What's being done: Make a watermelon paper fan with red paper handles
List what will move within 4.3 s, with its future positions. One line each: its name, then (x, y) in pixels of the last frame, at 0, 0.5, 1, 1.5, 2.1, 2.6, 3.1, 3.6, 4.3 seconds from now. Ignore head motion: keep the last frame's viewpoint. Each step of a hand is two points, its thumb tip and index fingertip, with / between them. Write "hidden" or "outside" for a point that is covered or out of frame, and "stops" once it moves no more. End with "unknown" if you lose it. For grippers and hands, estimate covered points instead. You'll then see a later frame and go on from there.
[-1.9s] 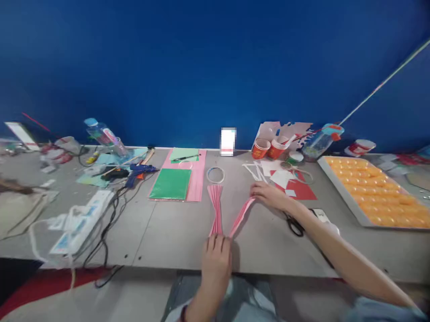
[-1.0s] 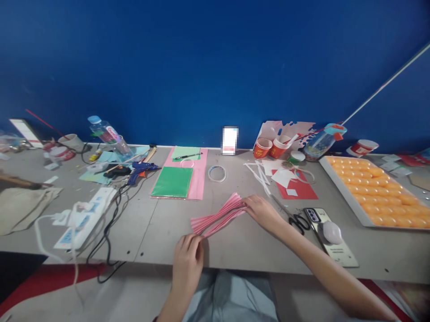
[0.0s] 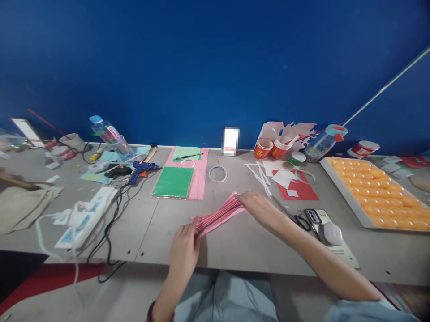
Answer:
pleated pink paper with green tips: (217, 213) (215, 211) (217, 210) (222, 220) (226, 226) (228, 193) (226, 177) (226, 177) (227, 182)
pleated pink paper with green tips: (222, 219) (219, 215) (220, 212) (228, 225) (231, 232) (230, 197) (229, 179) (229, 183) (232, 188)
right hand: (247, 202)/(235, 197) (243, 199)/(232, 196) (239, 195)/(235, 197) (245, 188)/(237, 194) (244, 184)/(237, 188) (243, 173)/(240, 162) (240, 166)/(240, 156) (242, 166)/(243, 153) (249, 160)/(240, 166)

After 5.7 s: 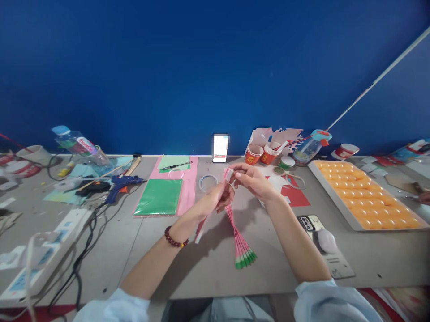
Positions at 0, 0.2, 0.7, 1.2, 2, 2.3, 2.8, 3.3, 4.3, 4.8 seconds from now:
pleated pink paper with green tips: (212, 207) (212, 202) (226, 180) (226, 180) (193, 195) (193, 194) (217, 189) (223, 185) (214, 189) (213, 191)
left hand: (226, 177)/(232, 200) (226, 179)/(232, 205) (225, 181)/(227, 202) (225, 182)/(225, 195) (222, 184)/(227, 180) (224, 184)/(226, 182) stops
right hand: (236, 172)/(230, 169) (234, 176)/(231, 170) (233, 177)/(231, 172) (232, 176)/(231, 172) (231, 180)/(229, 176) (231, 181)/(232, 174) (234, 186)/(233, 175) (235, 185)/(233, 175) (238, 189)/(229, 178) (236, 189)/(230, 180)

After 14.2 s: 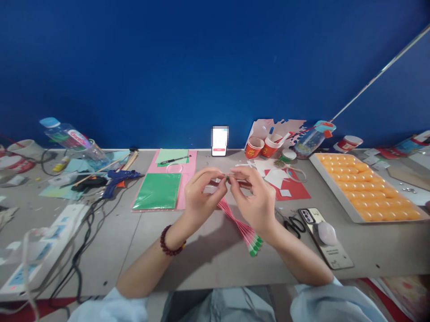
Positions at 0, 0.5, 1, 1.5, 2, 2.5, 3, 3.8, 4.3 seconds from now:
pleated pink paper with green tips: (210, 189) (209, 188) (213, 186) (220, 179) (217, 182) (255, 155) (270, 148) (221, 215) (220, 213)
white tape backing strip: hidden hidden hidden hidden (223, 178) (215, 164) (173, 164) hidden hidden
left hand: (224, 180)/(226, 179) (224, 179)/(226, 180) (222, 177)/(224, 180) (222, 179)/(222, 180) (217, 180)/(217, 188) (187, 170)/(184, 176) (159, 167)/(154, 173) (216, 172)/(217, 176) (229, 184)/(225, 183)
right hand: (236, 180)/(231, 173) (235, 179)/(234, 169) (242, 168)/(243, 160) (249, 158)/(251, 152) (239, 171)/(239, 163) (302, 141)/(313, 135) (316, 139)/(328, 134) (237, 170)/(234, 159) (236, 171)/(233, 161)

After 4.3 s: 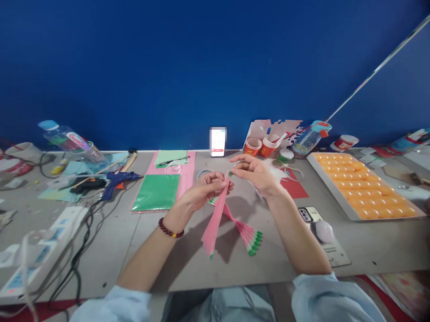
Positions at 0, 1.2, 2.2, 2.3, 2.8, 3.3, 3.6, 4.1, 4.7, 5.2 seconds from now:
pleated pink paper with green tips: (218, 213) (202, 201) (205, 203) (208, 202) (204, 202) (203, 200) (204, 200) (210, 203) (197, 197) (205, 200)
pleated pink paper with green tips: (235, 221) (235, 220) (249, 207) (236, 206) (222, 205) (247, 228) (251, 204) (240, 208) (245, 220) (231, 223)
left hand: (227, 184)/(223, 183) (210, 171)/(207, 170) (213, 172)/(207, 171) (213, 172)/(208, 171) (213, 171)/(207, 171) (213, 173)/(208, 172) (214, 173)/(208, 171) (214, 171)/(208, 164) (209, 170)/(203, 169) (216, 176)/(211, 176)
right hand: (233, 171)/(231, 161) (218, 205)/(217, 194) (234, 182)/(226, 161) (232, 183)/(226, 160) (232, 186)/(228, 175) (235, 186)/(230, 178) (231, 173)/(229, 161) (228, 173)/(224, 161) (225, 185)/(225, 183) (222, 187)/(226, 182)

